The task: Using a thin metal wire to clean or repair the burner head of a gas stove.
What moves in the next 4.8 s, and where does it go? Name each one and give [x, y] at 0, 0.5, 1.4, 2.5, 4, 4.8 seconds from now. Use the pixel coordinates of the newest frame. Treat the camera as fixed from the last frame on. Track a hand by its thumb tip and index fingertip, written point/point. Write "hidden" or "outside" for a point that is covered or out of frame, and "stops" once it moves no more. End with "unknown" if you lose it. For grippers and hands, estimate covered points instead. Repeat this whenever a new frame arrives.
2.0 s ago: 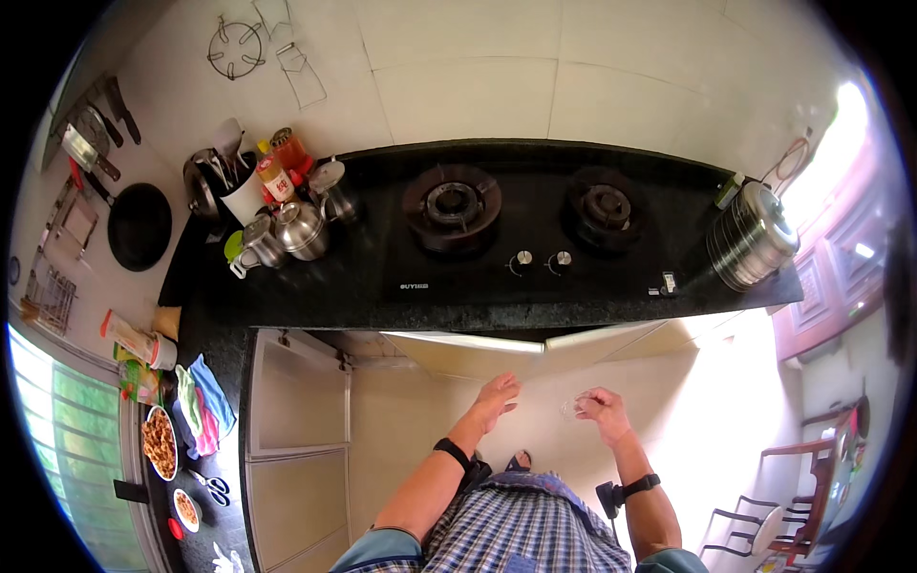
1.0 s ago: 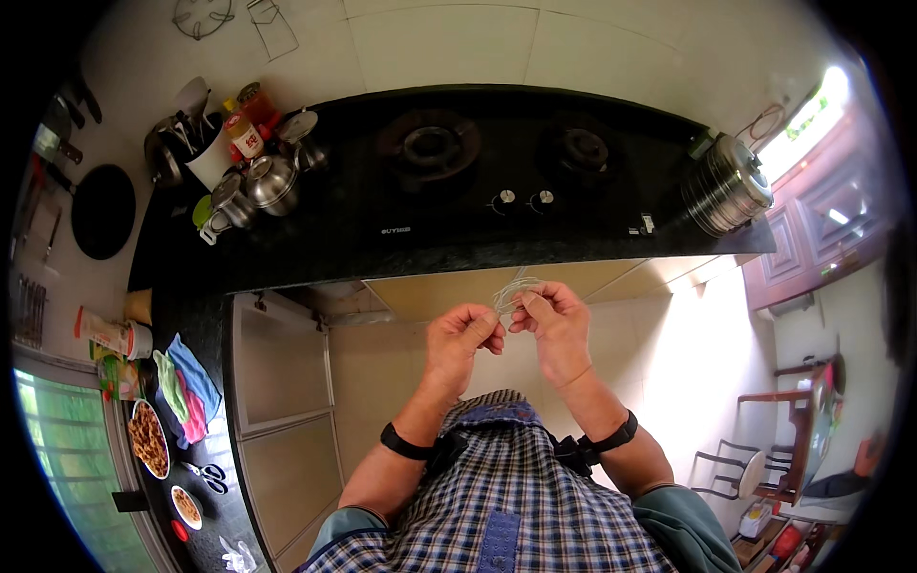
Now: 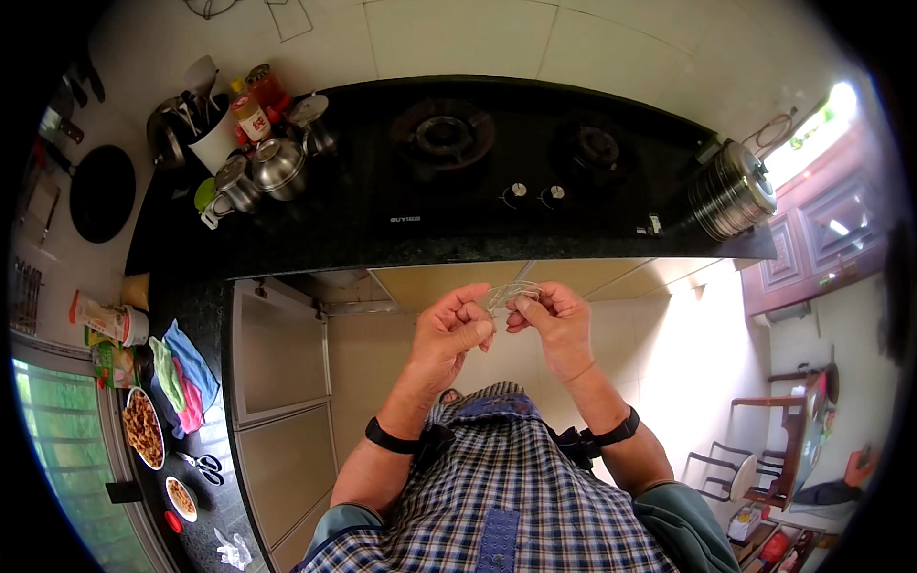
coil of thin metal wire: [509, 298] [512, 341] [499, 345] [434, 326] [424, 335] [428, 339]
left hand: [488, 319]/[489, 299] [495, 338]/[493, 335] [470, 325]/[475, 338] [412, 297]/[420, 321] [407, 318]/[411, 333] [412, 322]/[416, 333]
right hand: [521, 301]/[518, 294] [533, 335]/[524, 327] [550, 325]/[542, 333] [502, 340]/[494, 317] [544, 325]/[546, 332] [516, 334]/[525, 336]

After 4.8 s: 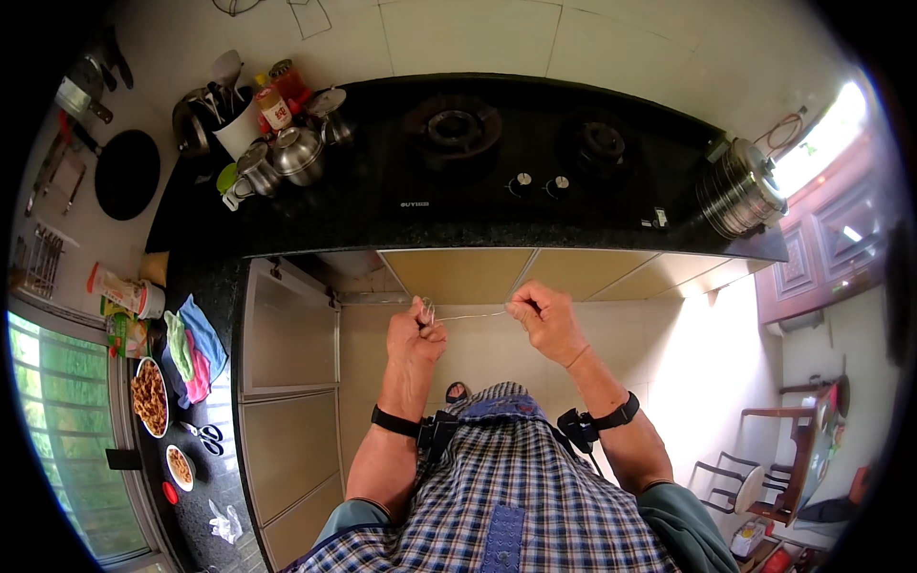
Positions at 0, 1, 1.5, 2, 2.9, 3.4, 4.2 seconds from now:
right hand: [511, 307]/[519, 310] [554, 276]/[555, 281] [486, 299]/[484, 305] [522, 296]/[522, 294] [479, 311]/[487, 332] [507, 293]/[505, 316] [494, 295]/[490, 285]

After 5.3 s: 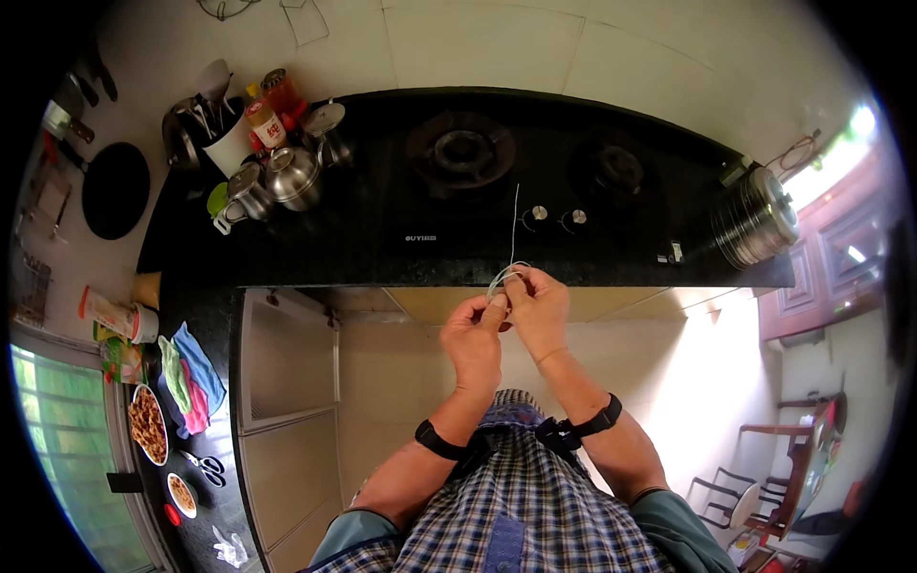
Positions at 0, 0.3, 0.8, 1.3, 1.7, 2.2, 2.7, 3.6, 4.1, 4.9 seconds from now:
coil of thin metal wire: [509, 279] [524, 240] [554, 170] [526, 162] [519, 164] stops
left hand: [499, 298]/[500, 300] [529, 259]/[523, 258] [534, 365]/[529, 365] [523, 434]/[512, 436] [526, 439]/[519, 442] [523, 433]/[520, 438] stops
right hand: [511, 274]/[510, 268] [523, 234]/[522, 242] [548, 163]/[546, 170] [525, 160]/[530, 167] [518, 160]/[523, 167] [517, 161]/[524, 169] [518, 160]/[524, 169] [516, 158]/[523, 166] [515, 156]/[522, 164] [512, 163]/[519, 167]

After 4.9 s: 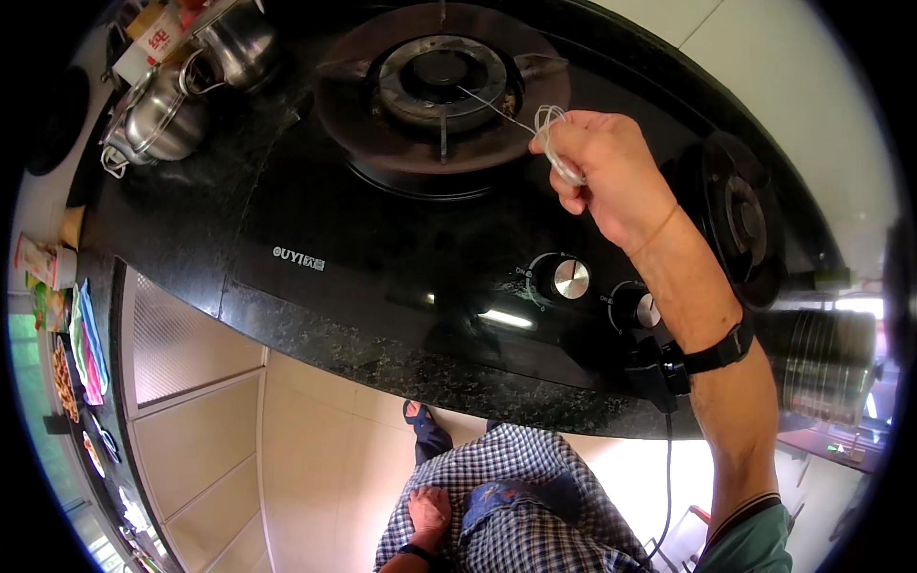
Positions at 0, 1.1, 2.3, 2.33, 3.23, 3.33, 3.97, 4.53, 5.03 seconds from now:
coil of thin metal wire: [556, 145] [543, 156] [538, 154] [541, 153] [533, 150] [529, 147] [516, 142] [516, 141] [504, 137]
right hand: [543, 140]/[556, 155] [535, 127]/[549, 141] [530, 122]/[523, 124] [530, 121]/[523, 124] [527, 116]/[521, 120] [526, 114]/[519, 118] [515, 105]/[509, 109] [512, 106]/[506, 107] [502, 111]/[498, 111]

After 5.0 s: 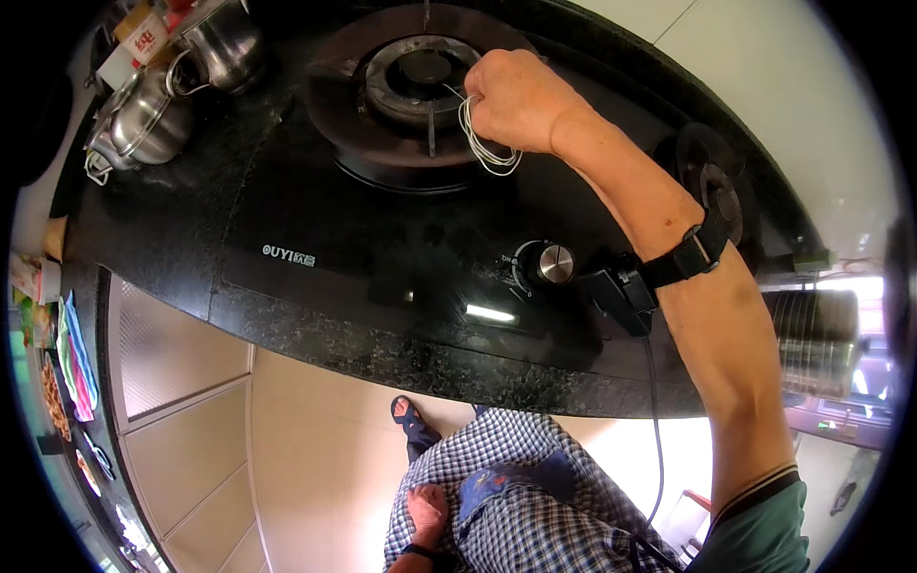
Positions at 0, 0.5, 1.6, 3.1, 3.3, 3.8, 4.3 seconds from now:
coil of thin metal wire: [487, 136] [485, 132] [496, 138] [503, 134] [502, 130] [503, 124] [516, 123]
right hand: [485, 111]/[480, 111] [491, 103]/[487, 112] [507, 109]/[512, 122] [505, 105]/[508, 119] [501, 104]/[508, 119] [505, 95]/[509, 108] [506, 93]/[504, 101]

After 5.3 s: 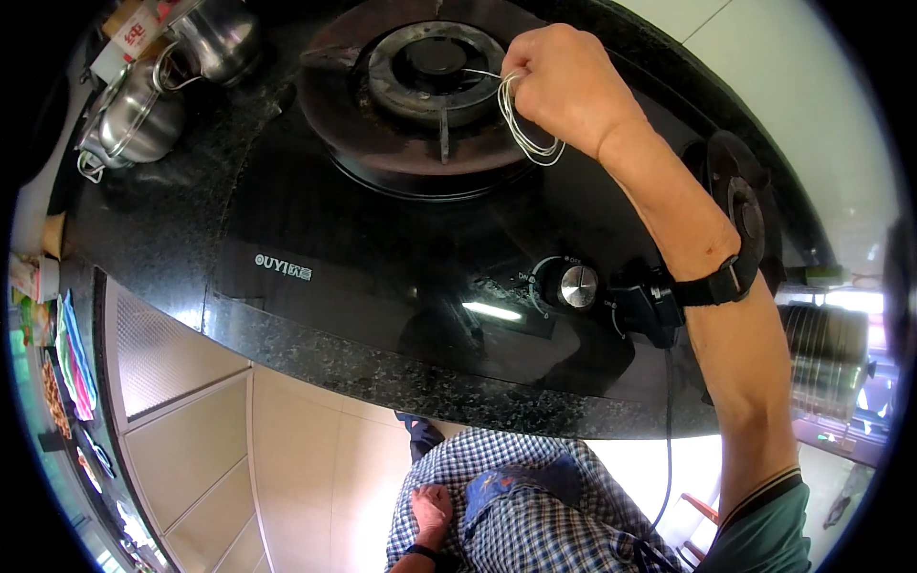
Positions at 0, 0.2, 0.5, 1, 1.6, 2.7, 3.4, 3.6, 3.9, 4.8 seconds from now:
coil of thin metal wire: [527, 120] [523, 129] [529, 136] [532, 137] [526, 133] [535, 137] [525, 132] [526, 132] [530, 133] [533, 138]
right hand: [525, 79]/[515, 79] [524, 76]/[516, 79] [531, 90]/[525, 92] [542, 93]/[539, 93] [540, 93]/[544, 95] [540, 90]/[538, 96] [534, 87]/[539, 94] [532, 87]/[535, 92] [536, 85]/[534, 93] [541, 91]/[540, 97]

